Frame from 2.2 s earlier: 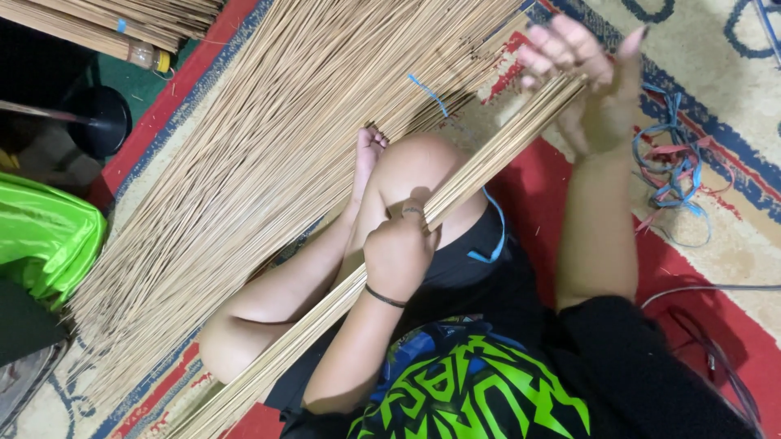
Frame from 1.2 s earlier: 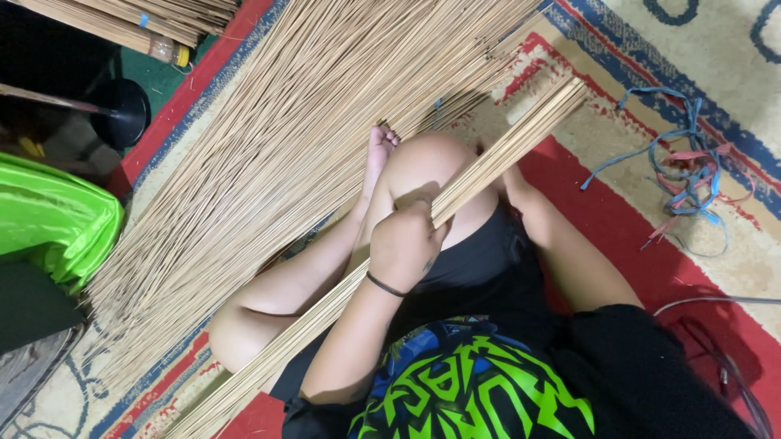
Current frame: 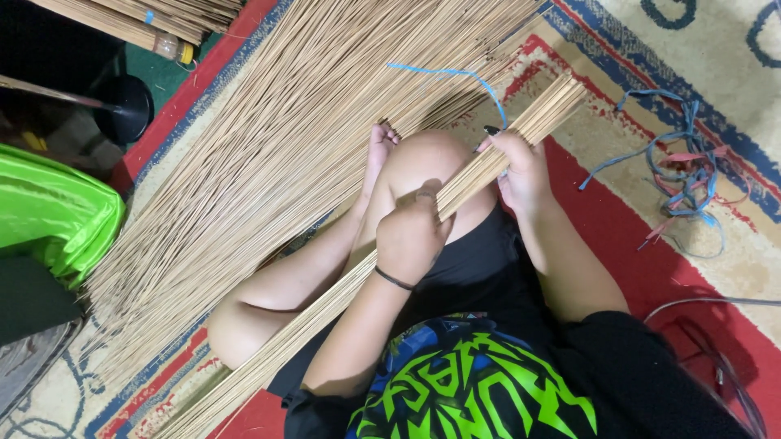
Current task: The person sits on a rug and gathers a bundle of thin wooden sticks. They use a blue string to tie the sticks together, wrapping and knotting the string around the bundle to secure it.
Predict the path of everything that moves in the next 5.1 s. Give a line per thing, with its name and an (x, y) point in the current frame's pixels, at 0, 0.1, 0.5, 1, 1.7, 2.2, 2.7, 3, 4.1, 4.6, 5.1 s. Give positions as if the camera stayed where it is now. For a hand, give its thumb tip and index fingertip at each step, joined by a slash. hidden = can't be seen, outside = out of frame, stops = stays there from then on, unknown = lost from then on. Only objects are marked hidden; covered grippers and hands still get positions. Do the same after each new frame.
bundle of thin wooden sticks: (364, 271) (364, 270) (372, 260) (372, 256) (376, 259) (369, 265) (370, 272) (369, 267) (377, 259) stops
blue string: (486, 88) (487, 89) (497, 97) (484, 117) (501, 127) (521, 141) (510, 147) (504, 172) (520, 173) (516, 150) (516, 151)
left hand: (453, 212)/(433, 188) (456, 211)/(426, 193) (509, 186)/(491, 150) (504, 186)/(491, 123) (507, 184)/(481, 167) (509, 182)/(489, 158) (503, 189)/(484, 167) (500, 188)/(485, 164) (532, 178)/(517, 170) (487, 137)/(485, 161) (464, 108)/(470, 140)
right hand: (491, 137)/(489, 145) (494, 136)/(490, 146) (493, 139)/(504, 130) (505, 145)/(499, 137) (512, 158)/(508, 149) (484, 153)/(492, 159) (512, 152)/(506, 139) (514, 167)/(521, 178) (543, 154)/(537, 172) (564, 173)/(563, 182) (582, 173)/(576, 184)

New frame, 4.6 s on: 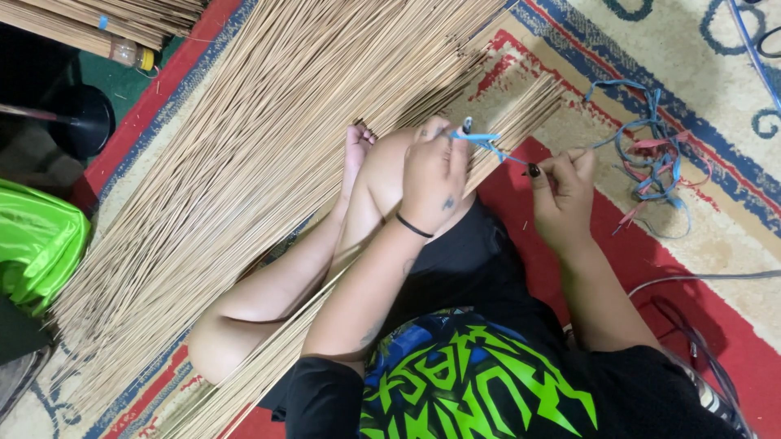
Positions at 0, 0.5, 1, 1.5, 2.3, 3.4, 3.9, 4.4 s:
bundle of thin wooden sticks: (356, 263) (356, 263) (402, 236) (399, 234) (407, 263) (421, 265) (422, 271) (416, 274)
blue string: (491, 145) (491, 145) (467, 157) (458, 153) (507, 163) (496, 151) (498, 155) (482, 153)
left hand: (461, 134)/(460, 158) (437, 106)/(444, 138) (432, 93)/(423, 130) (459, 112)/(455, 104) (505, 141)/(506, 154) (498, 141)/(492, 152) (500, 147)/(493, 156) (471, 126)/(471, 137)
right hand: (538, 166)/(537, 175) (554, 165)/(549, 176) (520, 142)/(518, 164) (542, 98)/(454, 127) (549, 130)/(534, 127) (601, 40)/(498, 70) (580, 60)/(497, 98) (469, 181)/(496, 136)

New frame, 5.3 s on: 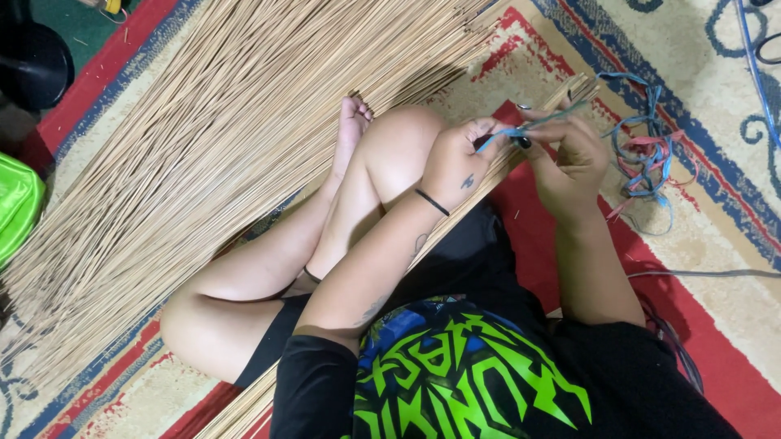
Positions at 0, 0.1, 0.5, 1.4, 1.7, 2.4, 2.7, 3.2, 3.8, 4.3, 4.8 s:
bundle of thin wooden sticks: (410, 262) (403, 261) (396, 258) (404, 265) (404, 265) (404, 265) (404, 265) (404, 265) (395, 266) stops
blue string: (510, 133) (512, 129) (497, 131) (500, 142) (516, 139) (513, 146) (521, 143) (506, 146) (485, 153) (481, 146) (488, 147)
left hand: (511, 136)/(511, 131) (491, 106)/(498, 112) (467, 80)/(472, 92) (515, 139)/(509, 147) (501, 149)/(498, 123) (512, 146)/(501, 142) (523, 152)/(512, 154) (508, 132)/(508, 136) (458, 113)/(466, 122) (464, 107)/(464, 115) (489, 125)/(488, 130)
right hand: (519, 133)/(526, 130) (558, 136)/(561, 140) (543, 149)/(547, 152) (526, 134)/(522, 140) (547, 129)/(562, 112) (519, 134)/(512, 148) (515, 142)/(513, 150) (513, 144)/(517, 154) (515, 168)/(513, 177) (538, 132)/(530, 150) (517, 156)/(520, 157)

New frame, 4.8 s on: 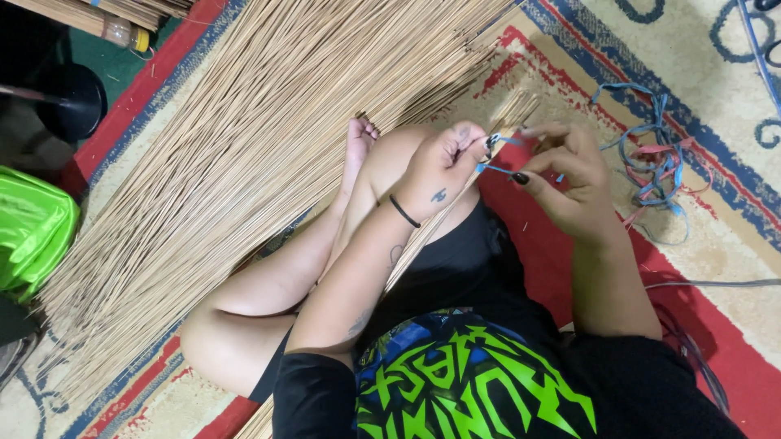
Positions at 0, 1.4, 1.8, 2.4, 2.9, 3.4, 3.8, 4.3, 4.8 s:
bundle of thin wooden sticks: (394, 273) (394, 273) (394, 273) (394, 273) (394, 273) (402, 283) stops
blue string: (487, 165) (487, 166) (488, 139) (481, 170) (480, 171) (487, 183) (502, 180) (500, 181) (497, 184)
left hand: (487, 144)/(486, 148) (480, 153)/(487, 161) (486, 160)/(456, 95) (478, 165)/(478, 161) (470, 165)/(462, 167) (479, 173)/(452, 170) (489, 182)/(491, 173) (486, 193)/(487, 186) (484, 192)/(481, 184)
right hand: (514, 173)/(518, 174) (475, 176)/(491, 164) (475, 164)/(485, 166) (492, 171)/(497, 166) (506, 172)/(512, 176) (498, 183)/(499, 185) (506, 186)/(501, 189) (504, 167)/(518, 174) (499, 191)/(499, 185)

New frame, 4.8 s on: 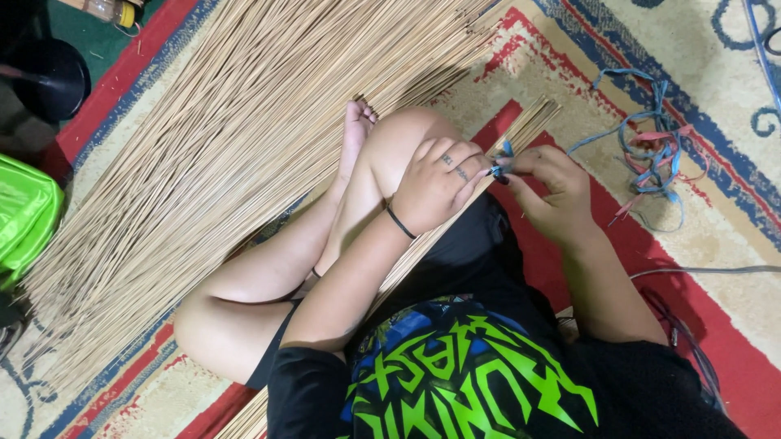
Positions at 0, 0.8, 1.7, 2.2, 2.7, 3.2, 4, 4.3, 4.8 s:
blue string: (499, 166) (489, 162) (494, 164) (504, 165) (509, 182) (522, 167) (504, 160) stops
left hand: (486, 174)/(483, 166) (479, 163)/(478, 160) (491, 169)/(490, 167) (495, 167)/(485, 159) (493, 168)/(480, 165) (497, 176)/(484, 186) (479, 168)/(484, 185) (483, 173)/(484, 193) (496, 177)/(492, 197)
right hand: (501, 174)/(501, 167) (500, 169)/(503, 164) (509, 191)/(496, 158) (511, 167)/(515, 166) (495, 171)/(496, 179) (516, 161)/(519, 166) (507, 176)/(507, 164) stops

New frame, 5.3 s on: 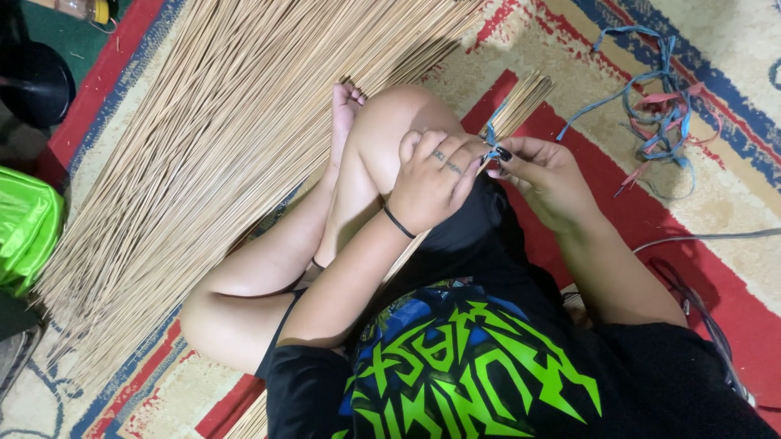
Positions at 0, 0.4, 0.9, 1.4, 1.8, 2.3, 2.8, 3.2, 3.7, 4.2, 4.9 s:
bundle of thin wooden sticks: (402, 259) (402, 259) (402, 259) (402, 259) (402, 259) (395, 253) (387, 259) (387, 261) (372, 295) (288, 292) (215, 273)
blue string: (492, 146) (495, 144) (495, 140) (496, 141) (494, 145) (506, 141) (487, 158) (486, 155) (478, 168) (534, 93) hidden
left hand: (481, 157)/(483, 151) (485, 154)/(483, 145) (486, 147)/(489, 149) (493, 151)/(484, 151) (481, 148)/(475, 149) (495, 145)/(482, 140) (473, 153)/(454, 167) (472, 152)/(452, 165) (367, 317)/(360, 302) (280, 310)/(264, 301) (148, 287)/(141, 327)
right hand: (497, 159)/(492, 150) (499, 156)/(494, 145) (499, 155)/(496, 144) (500, 149)/(501, 139) (512, 152)/(515, 144) (505, 160)/(510, 154) (501, 168)/(503, 164) (504, 157)/(504, 154) (484, 197)/(532, 81) (529, 58)/(557, 87) (552, 123)/(559, 125)

